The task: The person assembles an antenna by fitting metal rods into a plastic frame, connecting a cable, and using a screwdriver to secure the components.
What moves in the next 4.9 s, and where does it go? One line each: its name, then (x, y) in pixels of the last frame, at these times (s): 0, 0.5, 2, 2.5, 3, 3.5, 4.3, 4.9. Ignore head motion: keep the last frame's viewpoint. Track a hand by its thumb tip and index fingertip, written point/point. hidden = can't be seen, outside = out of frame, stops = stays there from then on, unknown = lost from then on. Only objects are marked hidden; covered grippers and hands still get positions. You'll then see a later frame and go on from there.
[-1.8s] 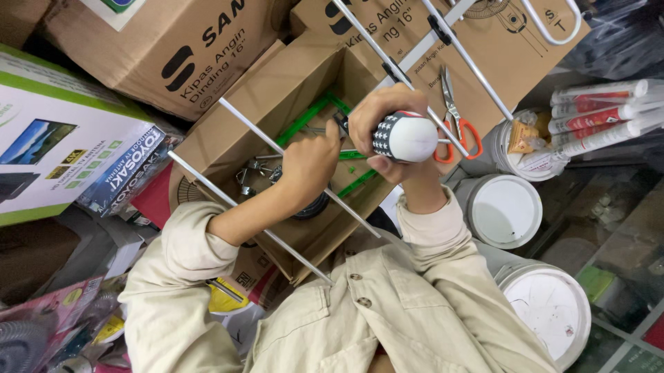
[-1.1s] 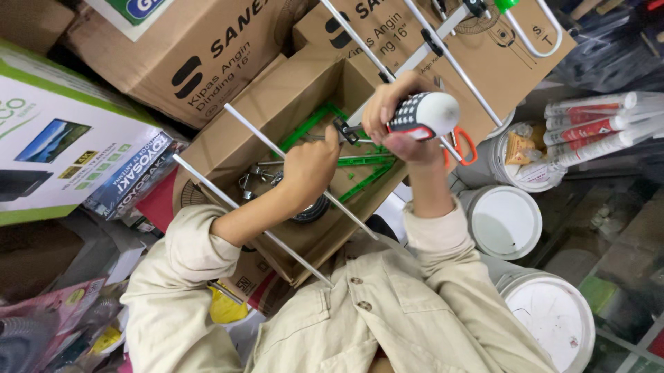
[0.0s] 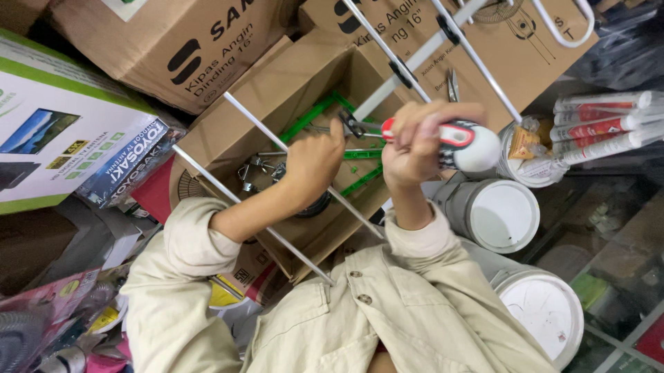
screwdriver with red, white and black star-patterned handle: (436, 139) (420, 126) (425, 130) (415, 148) (428, 151) (429, 136) (458, 112) (432, 150)
right hand: (426, 125)/(438, 116) (436, 166)/(401, 117) (420, 173)/(412, 152) (400, 172)/(393, 153) (408, 172)/(409, 140) (426, 177)/(414, 157) (438, 112)/(437, 100) (429, 197)/(419, 177)

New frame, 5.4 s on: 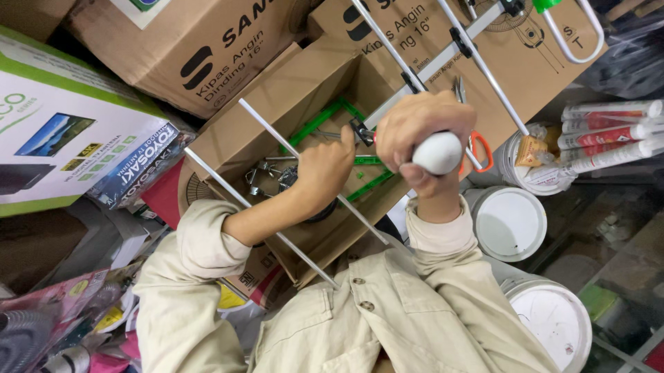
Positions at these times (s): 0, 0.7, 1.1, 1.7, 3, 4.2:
screwdriver with red, white and black star-patterned handle: (423, 148) (447, 163) (440, 155) (461, 141) (361, 174) (361, 174)
right hand: (407, 169)/(407, 158) (457, 213)/(433, 187) (438, 191)/(423, 173) (486, 153)/(477, 137) (369, 157)/(386, 132) (380, 148)/(386, 117)

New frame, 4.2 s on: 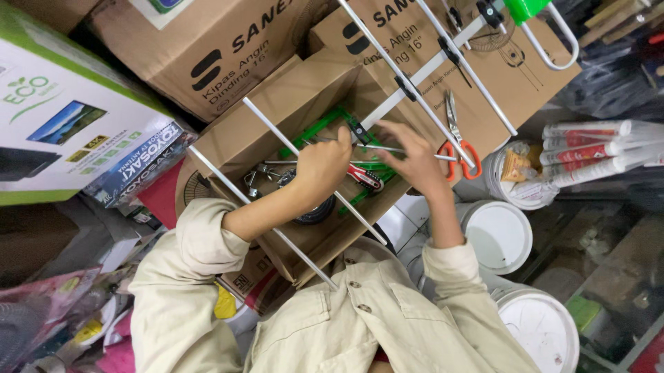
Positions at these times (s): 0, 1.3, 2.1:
thin aluminium antenna rod: (403, 151) (403, 172) (362, 135)
left hand: (339, 150)/(337, 142) (342, 147)/(338, 141) (359, 112)/(361, 125)
right hand: (377, 151)/(382, 121) (457, 220)/(458, 216) (401, 186)/(395, 185)

